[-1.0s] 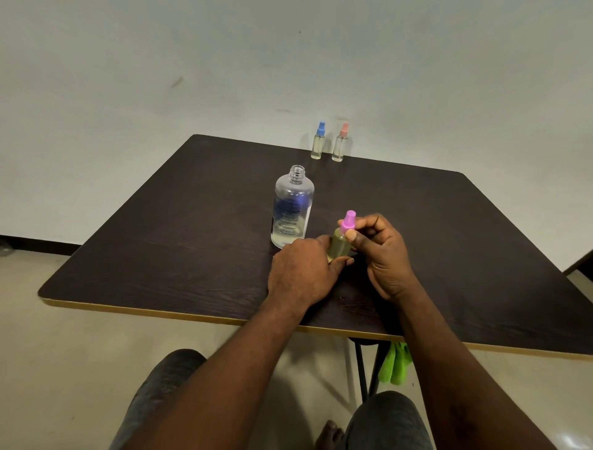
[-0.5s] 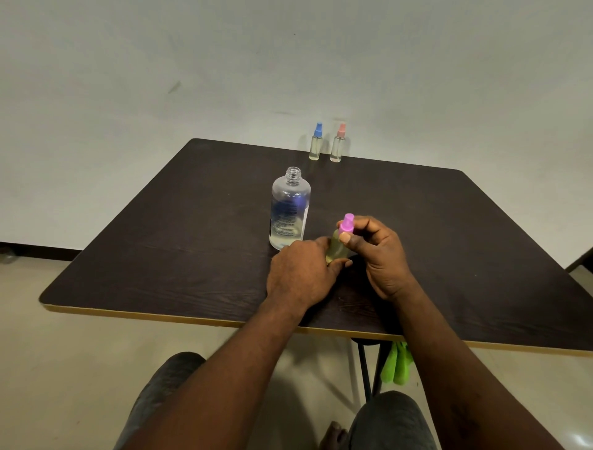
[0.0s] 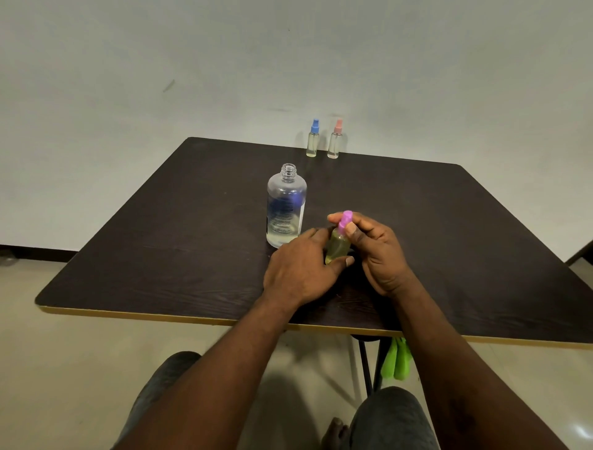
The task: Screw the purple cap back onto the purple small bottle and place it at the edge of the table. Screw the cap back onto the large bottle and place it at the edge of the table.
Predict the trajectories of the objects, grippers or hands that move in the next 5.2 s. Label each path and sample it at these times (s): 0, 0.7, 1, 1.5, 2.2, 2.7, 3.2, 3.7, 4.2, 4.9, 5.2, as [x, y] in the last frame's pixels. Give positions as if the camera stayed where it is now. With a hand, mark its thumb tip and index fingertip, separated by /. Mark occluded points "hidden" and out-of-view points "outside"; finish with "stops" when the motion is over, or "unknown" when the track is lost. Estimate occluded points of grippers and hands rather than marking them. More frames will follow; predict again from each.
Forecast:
small spray bottle with purple cap: [339, 238] [339, 235] [339, 235] [339, 234] [336, 234] [332, 212] [348, 160] [349, 138] stops
large clear plastic bottle: [285, 209] [285, 209] [285, 209] [285, 209] [285, 209] [286, 187] [292, 136] [267, 146] [270, 149] [271, 162] [278, 161]
blue screw cap: hidden hidden hidden hidden hidden hidden [296, 200] [296, 200] [296, 200] [300, 192] [315, 151]
left hand: [351, 254]/[334, 238] [354, 250]/[328, 234] [350, 249]/[333, 234] [351, 250]/[327, 235] [306, 235]/[258, 208] [309, 211]/[281, 194] [305, 160]/[283, 145] [281, 168]/[261, 154] [284, 170]/[263, 157] [284, 187]/[265, 169] [292, 188]/[275, 168]
right hand: [347, 222]/[334, 216] [339, 225]/[338, 217] [344, 222]/[334, 216] [341, 224]/[335, 216] [321, 251]/[335, 224] [321, 229]/[331, 211] [342, 169]/[350, 160] [346, 149]/[352, 144] [326, 155]/[335, 148] [295, 195]/[296, 184] [310, 154]/[319, 143]

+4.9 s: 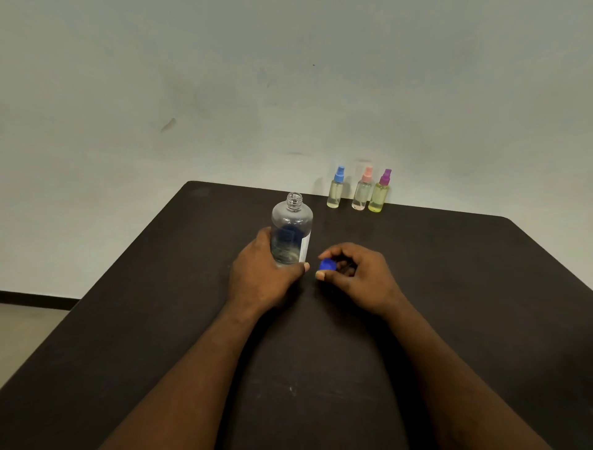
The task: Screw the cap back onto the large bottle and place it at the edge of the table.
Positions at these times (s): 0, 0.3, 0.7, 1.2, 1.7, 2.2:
large clear plastic bottle: [291, 232] [302, 233] [307, 237] [307, 237] [303, 223] [310, 182]
blue screw cap: [327, 267] [349, 216] [319, 198] [314, 200] [308, 184] [312, 152]
left hand: [307, 263]/[283, 237] [319, 268]/[296, 237] [323, 272]/[301, 240] [322, 270]/[299, 236] [320, 252]/[290, 225] [325, 206]/[299, 193]
right hand: [321, 273]/[322, 257] [343, 222]/[354, 207] [319, 204]/[321, 180] [316, 208]/[317, 190] [352, 223]/[350, 215] [333, 223]/[334, 229]

